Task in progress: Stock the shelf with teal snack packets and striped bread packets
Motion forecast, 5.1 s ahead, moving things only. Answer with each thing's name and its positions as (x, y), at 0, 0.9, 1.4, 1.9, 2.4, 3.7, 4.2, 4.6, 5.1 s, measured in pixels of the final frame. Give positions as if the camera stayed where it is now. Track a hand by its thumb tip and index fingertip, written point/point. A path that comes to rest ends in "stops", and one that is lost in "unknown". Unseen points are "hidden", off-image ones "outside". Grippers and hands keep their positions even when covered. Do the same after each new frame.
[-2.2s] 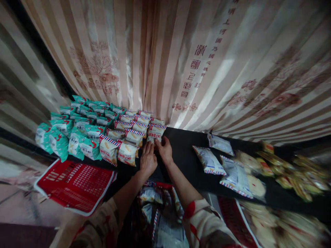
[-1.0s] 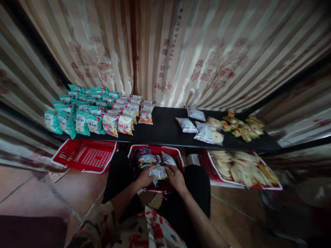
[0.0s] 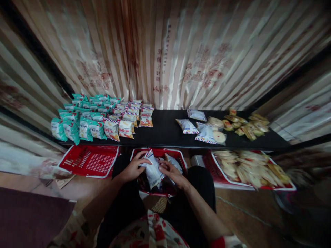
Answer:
striped bread packet: (153, 169) (151, 158) (149, 156) (153, 132) (147, 123) (146, 121) (145, 124) stops
striped bread packet: (187, 127) (187, 127) (187, 127) (187, 127) (187, 127) (187, 127) (187, 127) (186, 126) (172, 140)
left hand: (143, 168)/(151, 165) (154, 159)/(151, 152) (147, 155)/(149, 151) (147, 138)/(146, 132) (144, 137)/(146, 129) (142, 140)/(145, 132) (132, 141)/(133, 133) (142, 155)/(147, 148) (158, 157)/(165, 148)
right hand: (160, 168)/(157, 165) (159, 166)/(155, 158) (157, 158)/(155, 154) (154, 136)/(154, 135) (149, 126)/(149, 124) (147, 123)/(153, 118) (156, 128)/(158, 122) (181, 131)/(186, 125) (173, 153)/(173, 142)

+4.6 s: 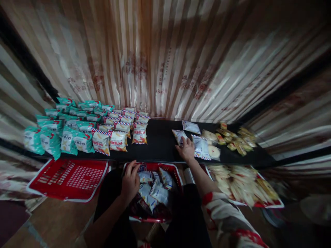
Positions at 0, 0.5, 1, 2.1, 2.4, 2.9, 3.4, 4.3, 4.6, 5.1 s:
striped bread packet: (181, 138) (168, 154) (164, 157) (155, 165) (152, 170) (138, 195) (135, 189) (140, 140) stops
left hand: (134, 173)/(140, 164) (153, 176)/(161, 164) (164, 164)/(164, 157) (160, 171)/(156, 169) (153, 175)/(153, 170) (141, 191)/(144, 182) (127, 170)/(135, 175) (134, 163)/(135, 153) (133, 162)/(135, 150) (133, 159)/(134, 146)
right hand: (177, 144)/(182, 137) (169, 170)/(169, 157) (167, 173)/(169, 161) (165, 174)/(162, 167) (159, 174)/(161, 167) (147, 191)/(138, 174) (137, 201)/(135, 185) (138, 143)/(141, 140) (138, 143)/(145, 137) (139, 141)/(142, 136)

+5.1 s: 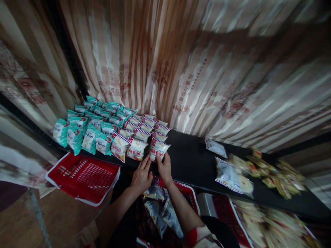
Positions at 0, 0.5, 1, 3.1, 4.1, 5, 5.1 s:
striped bread packet: hidden hidden hidden (168, 205) (168, 206) (165, 174) (169, 167)
left hand: (150, 173)/(152, 159) (150, 175)/(153, 160) (150, 198)/(156, 193) (163, 213)/(162, 198) (162, 196)/(158, 192) (154, 174)/(152, 171) (152, 172)/(151, 169)
right hand: (159, 154)/(161, 149) (158, 155)/(161, 148) (169, 180)/(170, 172) unknown

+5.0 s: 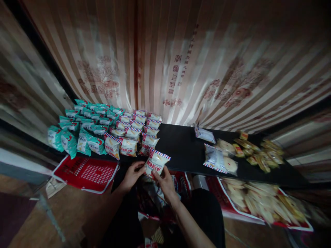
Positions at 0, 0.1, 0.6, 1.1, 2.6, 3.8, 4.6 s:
striped bread packet: (156, 165) (159, 158) (160, 160) (159, 162) (148, 153) (147, 151) (147, 150)
left hand: (145, 166)/(145, 163) (144, 164)/(144, 161) (142, 167)/(146, 163) (141, 169)/(146, 163) (137, 173)/(140, 161) stops
right hand: (155, 169)/(157, 163) (157, 165)/(159, 160) (160, 164)/(162, 161) (158, 167)/(160, 162) (148, 161)/(151, 153) (146, 158)/(153, 149) (145, 157)/(152, 149)

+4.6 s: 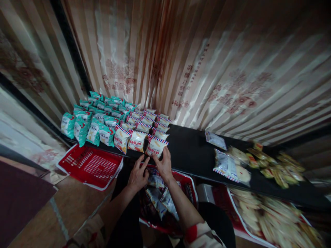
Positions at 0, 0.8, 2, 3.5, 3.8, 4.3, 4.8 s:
left hand: (145, 170)/(149, 158) (149, 164)/(154, 158) (151, 163)/(158, 155) stops
right hand: (154, 154)/(161, 147) (157, 156)/(164, 147) (174, 132)/(170, 128) (176, 122)/(172, 120) (182, 152)/(184, 146) (178, 170)/(177, 162) (178, 170)/(177, 163)

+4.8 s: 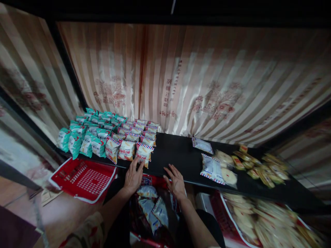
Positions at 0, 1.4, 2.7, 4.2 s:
left hand: (140, 169)/(144, 161) (128, 167)/(130, 156) (127, 168)/(128, 155) (135, 175)/(141, 165)
right hand: (165, 176)/(165, 169) (142, 157)/(148, 149) stops

